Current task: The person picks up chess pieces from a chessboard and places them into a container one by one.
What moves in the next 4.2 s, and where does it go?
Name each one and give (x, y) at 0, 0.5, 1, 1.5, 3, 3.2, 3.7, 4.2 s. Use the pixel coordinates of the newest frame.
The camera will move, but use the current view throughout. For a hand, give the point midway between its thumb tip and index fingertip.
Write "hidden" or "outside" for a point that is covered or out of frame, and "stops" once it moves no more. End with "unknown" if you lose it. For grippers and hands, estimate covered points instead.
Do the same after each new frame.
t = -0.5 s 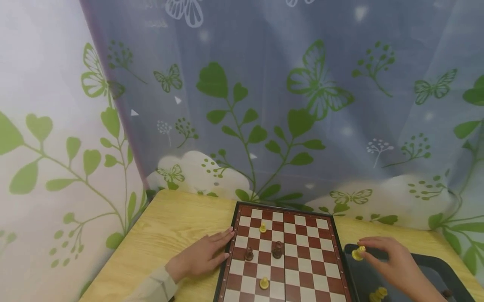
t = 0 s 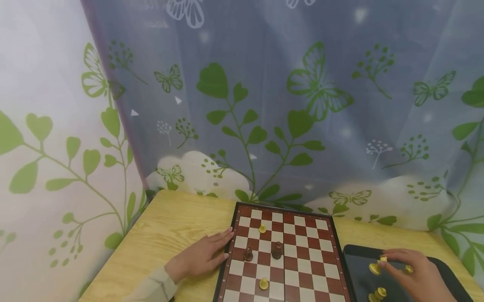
tall cream chess piece: (377, 266) (389, 275) (389, 277) (390, 276) hidden hidden outside outside
right hand: (371, 254) (379, 262) (379, 266) (382, 267) (298, 240) (289, 237) (275, 242) (273, 240)

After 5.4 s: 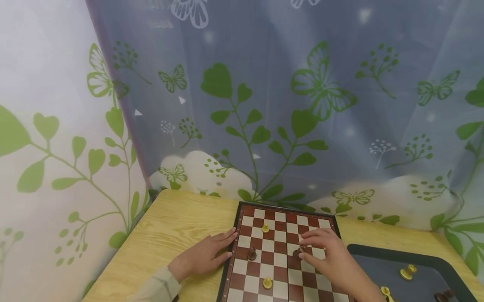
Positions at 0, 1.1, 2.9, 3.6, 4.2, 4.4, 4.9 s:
large dark brown chess piece: (299, 253) (385, 283) (407, 295) (408, 298) stops
right hand: (296, 246) (379, 271) (410, 277) (395, 273) (300, 274) (282, 273) (265, 275)

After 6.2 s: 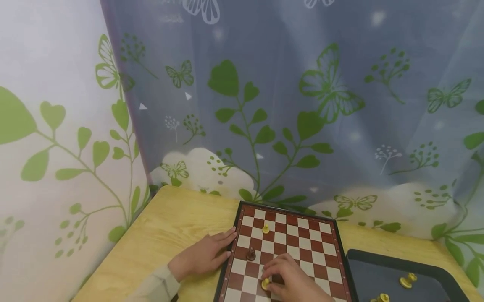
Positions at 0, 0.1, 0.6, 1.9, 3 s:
medium cream chess piece: (266, 284) (266, 284) (265, 284) (320, 272) (383, 283)
right hand: (262, 277) (262, 276) (261, 273) (315, 265) (374, 273)

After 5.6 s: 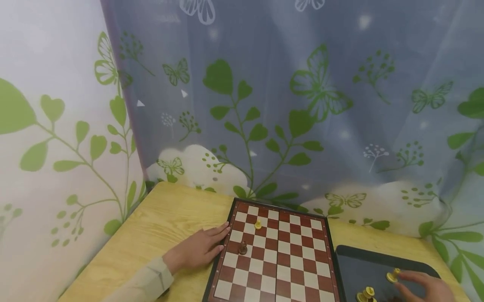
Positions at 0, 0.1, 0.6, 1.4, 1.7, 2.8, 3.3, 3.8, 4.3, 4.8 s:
small dark brown chess piece: (242, 248) (242, 248) (242, 248) (242, 248) (242, 248) (242, 248) (244, 249) (243, 248) (266, 252) (320, 266)

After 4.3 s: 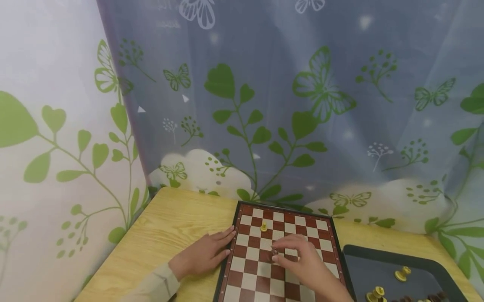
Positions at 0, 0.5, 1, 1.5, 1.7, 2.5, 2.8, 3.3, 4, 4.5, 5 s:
small dark brown chess piece: (273, 255) (328, 267) (380, 286) (403, 293) (408, 295) (410, 284) (404, 280) (398, 278) (401, 287) (403, 295) (403, 295)
right hand: (269, 247) (325, 257) (376, 269) (403, 278) (408, 278) (406, 270) (399, 267) (393, 264) (377, 256) (321, 247) (287, 237)

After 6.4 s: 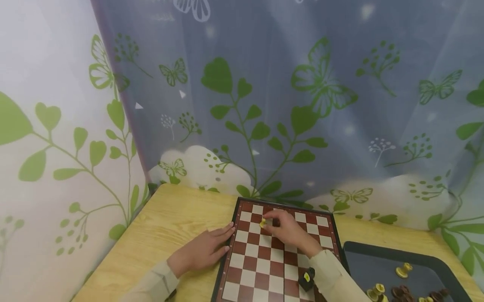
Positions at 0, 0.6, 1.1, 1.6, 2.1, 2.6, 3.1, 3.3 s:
small cream chess pawn: (263, 223) (262, 226) (276, 221) (299, 225) (325, 234) (349, 247) (366, 252) (375, 256)
right hand: (262, 218) (260, 221) (274, 217) (295, 219) (320, 228) (342, 238) (359, 242) (366, 247)

